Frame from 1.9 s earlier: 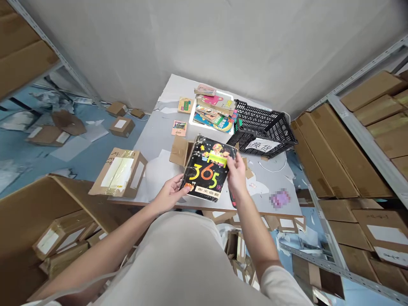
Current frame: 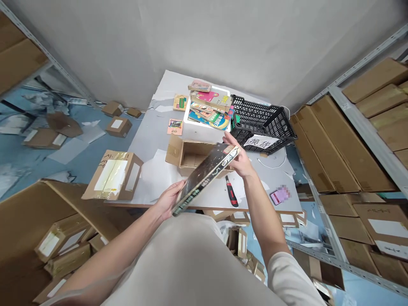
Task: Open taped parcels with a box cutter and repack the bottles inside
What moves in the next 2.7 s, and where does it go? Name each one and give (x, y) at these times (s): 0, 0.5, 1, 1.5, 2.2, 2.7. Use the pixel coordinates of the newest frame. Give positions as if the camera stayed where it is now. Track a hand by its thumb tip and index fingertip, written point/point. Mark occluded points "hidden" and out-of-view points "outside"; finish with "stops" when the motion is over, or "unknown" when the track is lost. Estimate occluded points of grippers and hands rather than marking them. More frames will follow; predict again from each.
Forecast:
black 365 book: (205, 178) (199, 161) (198, 159) (212, 116) (214, 93) hidden
left hand: (188, 183)/(191, 183) (177, 178)/(177, 177) (175, 164)/(180, 167) (176, 159)/(180, 158) (179, 181)/(173, 169) (184, 177)/(182, 168)
right hand: (228, 162)/(223, 141) (222, 147)/(219, 147) (222, 148)/(218, 141) (231, 116)/(230, 113) (242, 176)/(247, 171) (220, 176)/(223, 171)

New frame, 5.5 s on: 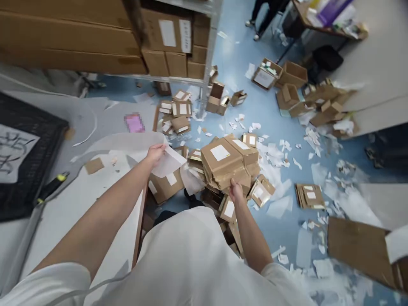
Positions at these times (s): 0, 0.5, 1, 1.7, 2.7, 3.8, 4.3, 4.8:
open empty cardboard box: (223, 163) (214, 162) (214, 162) hidden hidden hidden hidden hidden
white packing sheet: (167, 160) (183, 154) (172, 177) hidden hidden hidden hidden hidden
small taped parcel with white labels: outside outside outside hidden (93, 242) (105, 241) stops
left hand: (170, 143)/(168, 147) (185, 166)/(181, 159) (104, 237)/(104, 232) unknown
right hand: (232, 178)/(232, 180) (229, 191)/(232, 189) (191, 161)/(194, 158) outside (95, 235)/(96, 224) (93, 225)/(89, 223) (97, 229)/(89, 223) (115, 222)/(107, 222)

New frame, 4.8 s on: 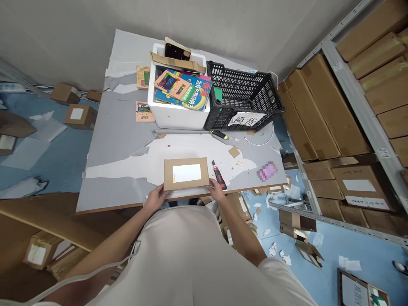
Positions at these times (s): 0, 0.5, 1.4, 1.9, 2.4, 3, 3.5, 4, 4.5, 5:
small taped parcel with white labels: (186, 173) (188, 176) (187, 170) (186, 166) (186, 166) (186, 164) (187, 162) (183, 163) stops
red and black box cutter: (219, 175) (219, 175) (219, 175) (219, 175) (219, 175) (219, 175) (217, 172) (203, 156) (186, 161) (202, 161)
left hand: (170, 190)/(168, 184) (168, 175)/(164, 185) (169, 181)/(170, 181) (166, 167)/(167, 174) (170, 184)/(168, 174) (167, 162)/(166, 169) (164, 162)/(164, 166) (178, 177)/(184, 171) stops
right hand: (207, 187)/(205, 179) (210, 172)/(208, 172) (207, 176)/(205, 173) (207, 166)/(204, 170) (202, 181)/(203, 170) (206, 160)/(205, 167) (215, 182)/(219, 174) (208, 165)/(204, 152) (192, 163)/(175, 160) (207, 162)/(193, 161)

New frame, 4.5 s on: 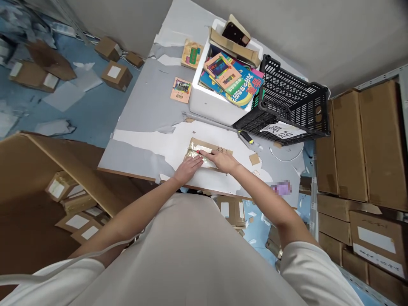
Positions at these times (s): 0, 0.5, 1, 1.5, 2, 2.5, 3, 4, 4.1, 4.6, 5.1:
red and black box cutter: (211, 156) (245, 161) (282, 180) (307, 195) (293, 186) (270, 192) (270, 184) (286, 196) (291, 189) (285, 166) (284, 170)
left hand: (196, 166)/(204, 163) (196, 166)/(204, 163) (199, 167)/(205, 163) (206, 171)/(210, 143) (208, 170)/(211, 144) (208, 169)/(210, 143) (204, 166)/(200, 151) (206, 138)/(205, 134) (200, 139)/(198, 137) (196, 156)/(190, 139) (207, 168)/(209, 141)
right hand: (216, 160)/(201, 151) (232, 163)/(218, 157) (257, 180)/(250, 168) (241, 178)/(241, 169) (237, 181)/(237, 169) (239, 190)/(238, 179) (225, 159)/(223, 157) (230, 176)/(226, 175) (235, 171)/(233, 169) (241, 159)/(239, 158) (237, 172)/(238, 162)

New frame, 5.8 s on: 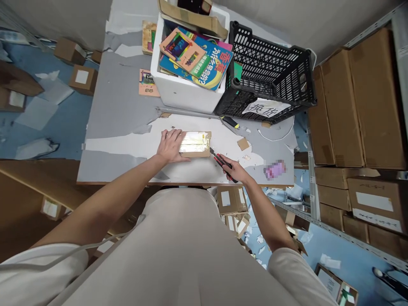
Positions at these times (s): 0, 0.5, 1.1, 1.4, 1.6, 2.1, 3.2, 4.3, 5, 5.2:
small taped parcel with white labels: (189, 144) (190, 144) (190, 144) (189, 145) (187, 143) (192, 154) (193, 151) stops
red and black box cutter: (222, 163) (219, 153) (220, 164) (228, 163) (220, 154) (220, 149) (222, 144) (192, 148) (231, 156) (239, 160)
left hand: (190, 158)/(187, 132) (191, 158)/(187, 132) (192, 158)/(186, 132) (192, 160)/(184, 131) (179, 163)/(158, 140) (172, 149)/(172, 152) (171, 146)/(172, 148) (180, 162)/(188, 157) (178, 162)/(187, 158) (183, 163)/(188, 157)
right hand: (224, 168)/(221, 155) (219, 160)/(220, 147) (220, 170)/(218, 157) (224, 168)/(228, 158) (212, 159)/(216, 156) (213, 152)/(218, 154) (215, 148)/(220, 151) (197, 153)/(180, 147) (245, 160)/(226, 155) (242, 168)/(236, 154)

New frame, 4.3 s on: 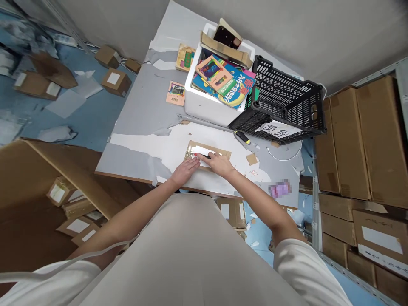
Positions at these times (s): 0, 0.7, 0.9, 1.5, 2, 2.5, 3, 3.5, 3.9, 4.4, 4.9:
red and black box cutter: (208, 157) (242, 170) (250, 175) (240, 176) (236, 172) (236, 179) (235, 183) (223, 162) (224, 182) (226, 179) (237, 168)
left hand: (193, 168)/(201, 165) (192, 167)/(200, 165) (197, 170)/(201, 165) (205, 171)/(207, 145) (205, 171)/(207, 145) (206, 170)/(207, 144) (207, 170)/(207, 144) (197, 169)/(192, 156) (201, 151)/(199, 138) (195, 142)/(195, 140) (198, 161)/(195, 140)
right hand: (212, 162)/(197, 154) (256, 176)/(238, 168) (252, 183)/(247, 169) (239, 181)/(241, 169) (237, 177)/(237, 166) (239, 185)/(237, 172) (238, 195)/(239, 181) (220, 160)/(221, 161) (223, 181)/(221, 179) (225, 176)/(223, 175) (235, 168)/(236, 161)

